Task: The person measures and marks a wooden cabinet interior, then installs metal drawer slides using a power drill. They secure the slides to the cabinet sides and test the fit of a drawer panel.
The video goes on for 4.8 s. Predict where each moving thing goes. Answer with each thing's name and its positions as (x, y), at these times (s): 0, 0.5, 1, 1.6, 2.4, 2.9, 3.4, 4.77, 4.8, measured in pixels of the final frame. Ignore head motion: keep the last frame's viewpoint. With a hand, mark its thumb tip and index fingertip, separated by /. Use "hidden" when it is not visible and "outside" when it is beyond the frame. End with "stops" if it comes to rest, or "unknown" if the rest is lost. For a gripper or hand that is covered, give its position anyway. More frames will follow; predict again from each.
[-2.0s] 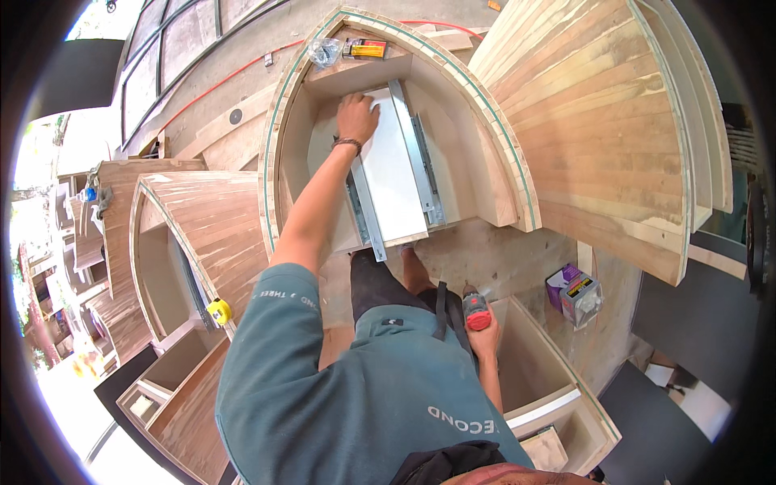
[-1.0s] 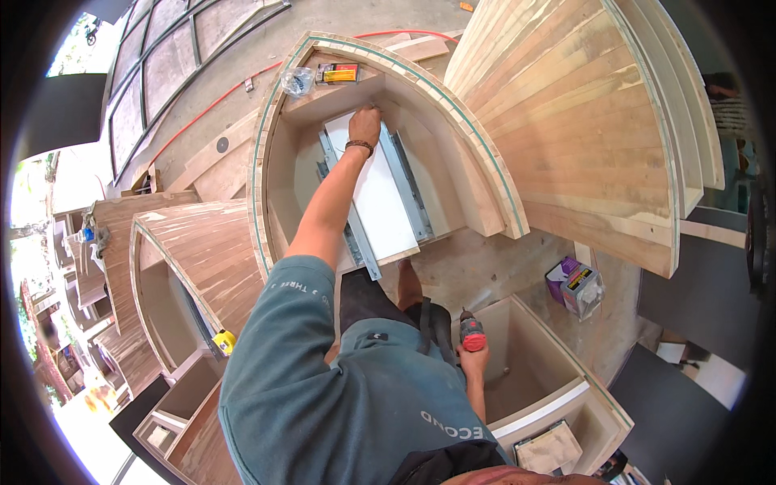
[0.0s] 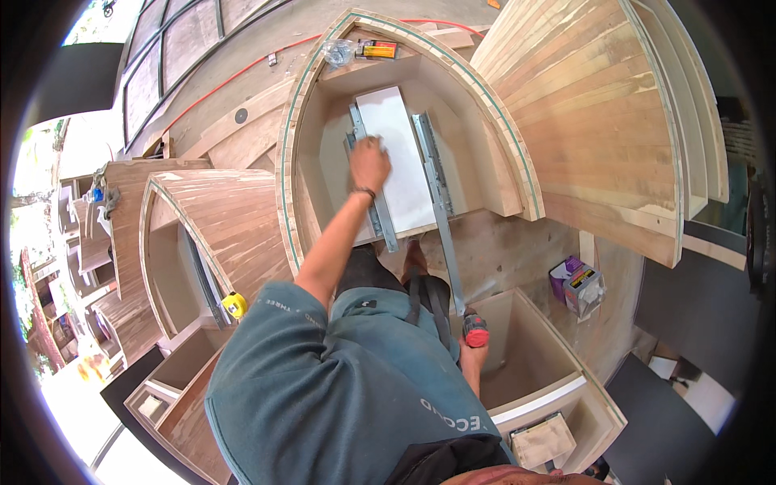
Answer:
red and grey cordless drill: (474, 329) (471, 328) (471, 315) (458, 316) (449, 315) (452, 309) (450, 310) (456, 308) (457, 308)
metal drawer slide: (377, 200) (365, 183) (357, 200) (377, 208) (375, 190) stops
left hand: (385, 152)/(379, 138) (348, 129)/(357, 121) (361, 177)/(362, 166) (390, 151)/(382, 136) (346, 53)/(349, 56) (336, 50)/(333, 49) (354, 60)/(350, 57) (350, 56)/(351, 58) (347, 56)/(349, 58)
right hand: (461, 338)/(476, 332) (464, 339)/(475, 329) (462, 328)/(474, 317) (455, 326)/(464, 312) (441, 322)/(452, 316) (444, 318)/(459, 305) (444, 318)/(460, 304) (452, 320)/(463, 309) (452, 319)/(462, 309)

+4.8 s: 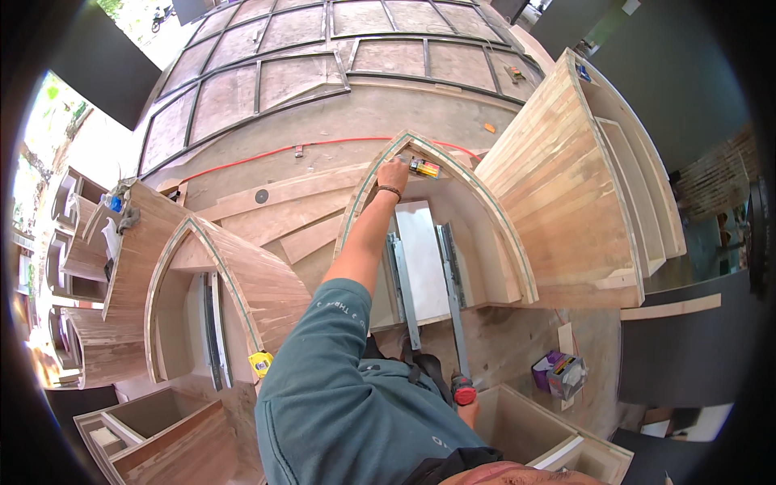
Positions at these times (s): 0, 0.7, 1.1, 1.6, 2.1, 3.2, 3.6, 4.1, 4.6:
red and grey cordless drill: (462, 388) (478, 374) (481, 337) (483, 318) (478, 309) (469, 250) (465, 239) stops
left hand: (399, 168)/(399, 170) (414, 199)/(411, 200) (428, 267)/(435, 263) (434, 286)/(431, 291) (436, 277)/(442, 282) (445, 243)/(451, 242) (444, 241)/(446, 242) stops
right hand: (458, 397)/(467, 389) (467, 386)/(481, 371) (472, 351)/(485, 322) (476, 331)/(484, 303) (477, 320)/(480, 291) (461, 261)/(467, 253) (459, 249)/(464, 245) stops

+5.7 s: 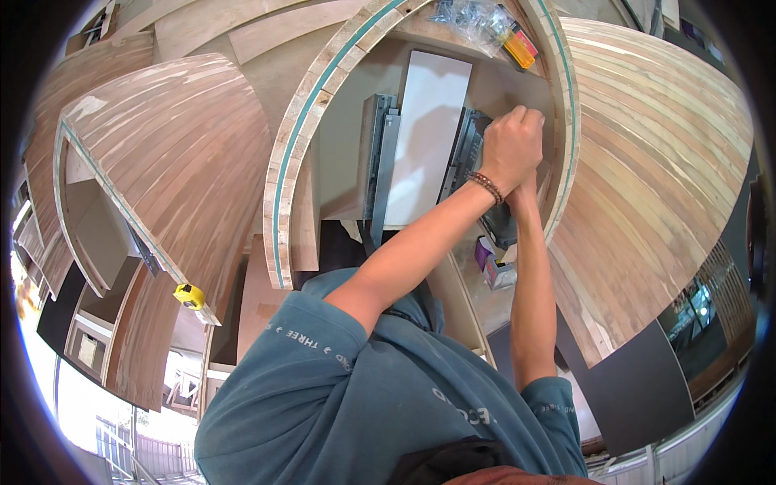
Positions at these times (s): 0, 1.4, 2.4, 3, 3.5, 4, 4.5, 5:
red and grey cordless drill: (491, 194) (501, 146) (457, 183) (434, 125) (430, 119) (428, 120) (430, 113) (420, 105)
left hand: (539, 125)/(537, 123) (406, 141)/(408, 135) (406, 118)/(418, 117) (401, 101)/(413, 91) (397, 104)/(410, 94) (405, 97)/(432, 110) (399, 92)/(432, 99) (380, 107)/(412, 107)
right hand: (495, 153)/(501, 144) (488, 164)/(494, 155) (436, 206)/(438, 188) (426, 150)/(434, 142) (419, 146)/(431, 132) (417, 135)/(434, 122) (421, 131)/(436, 116) (420, 124)/(433, 106)

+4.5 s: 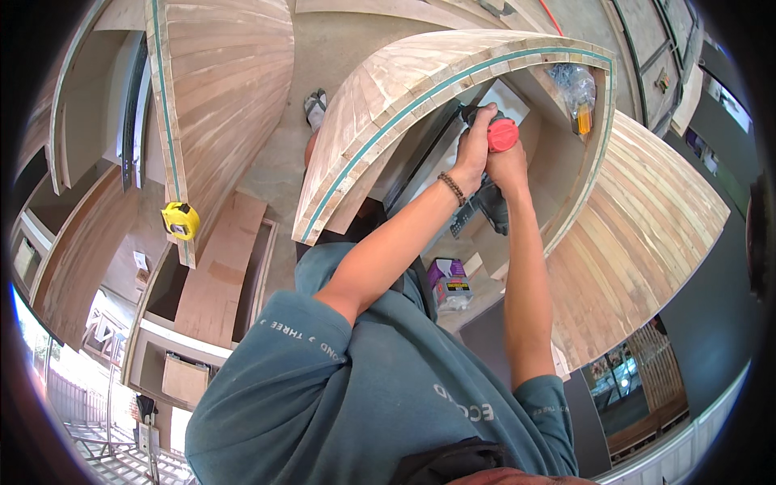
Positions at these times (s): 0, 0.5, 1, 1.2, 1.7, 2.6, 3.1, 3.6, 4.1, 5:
red and grey cordless drill: (495, 133) (488, 123) (476, 178) (466, 241) (455, 270) (427, 309) (427, 299) (419, 305) (391, 311) (431, 265)
white rectangular wooden panel: (502, 101) (502, 101) (502, 101) (502, 101) (502, 101) (440, 169) (434, 192) (466, 239) (439, 347) (175, 305)
metal drawer slide: (424, 158) (424, 158) (429, 151) (425, 156) (458, 140) (434, 170) stops
left hand: (491, 107)/(504, 124) (465, 110)/(476, 121) (400, 215)/(414, 190) (377, 233)/(404, 214) (411, 198)/(441, 179) (486, 125)/(497, 81) (474, 148)/(481, 108) (527, 198)/(501, 161) (482, 396)/(429, 364) (83, 391)/(87, 351)
right hand: (478, 144)/(489, 137) (481, 138)/(492, 128) (465, 194)/(484, 171) (447, 250)/(455, 238) (439, 273)/(450, 265) (405, 308)/(422, 300) (405, 298)/(422, 290) (399, 305)/(408, 299) (377, 311)/(377, 310) (416, 262)/(419, 263)

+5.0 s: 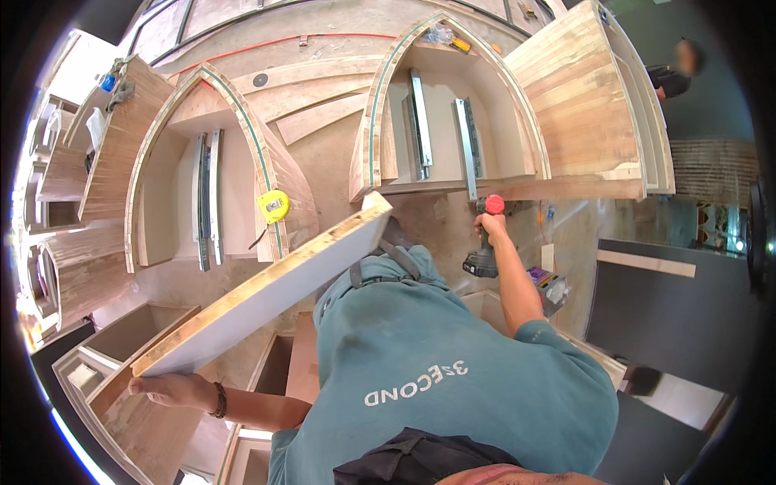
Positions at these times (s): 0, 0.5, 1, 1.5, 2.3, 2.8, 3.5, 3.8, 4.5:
red and grey cordless drill: (489, 216) (466, 164) (427, 121) (422, 135) (413, 134) stops
white rectangular wooden panel: (273, 291) (242, 298) (230, 339) (189, 360) (142, 250) (202, 131) (207, 114) stops
yellow tape measure: (274, 205) (274, 205) (274, 205) (274, 205) (274, 205) (274, 205) (274, 205) (271, 204) (229, 285)
left hand: (127, 383)/(153, 361) (138, 412)/(155, 390) (168, 471)/(198, 460) (124, 440)/(149, 436) (79, 214)/(92, 223) (180, 245)/(178, 243) (232, 281)/(220, 260) (237, 261)/(236, 235) (222, 246)/(227, 234)
right hand: (477, 222)/(479, 221) (455, 174)/(458, 169) (406, 123)/(418, 118) (397, 137)/(405, 132) (210, 267)/(224, 237) (233, 124)/(256, 117) (261, 181)/(267, 158) (271, 213)/(286, 187) (231, 277)/(245, 277)

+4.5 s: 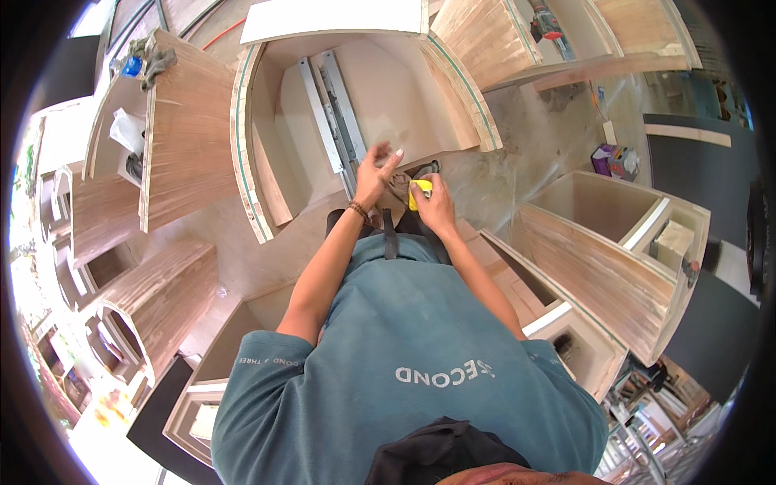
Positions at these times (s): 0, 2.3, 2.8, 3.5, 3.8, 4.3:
yellow tape measure: (420, 193) (374, 180) stops
black pencil: hidden hidden (695, 243) (408, 142) stops
left hand: (397, 153)/(386, 145) (379, 178)/(375, 184) stops

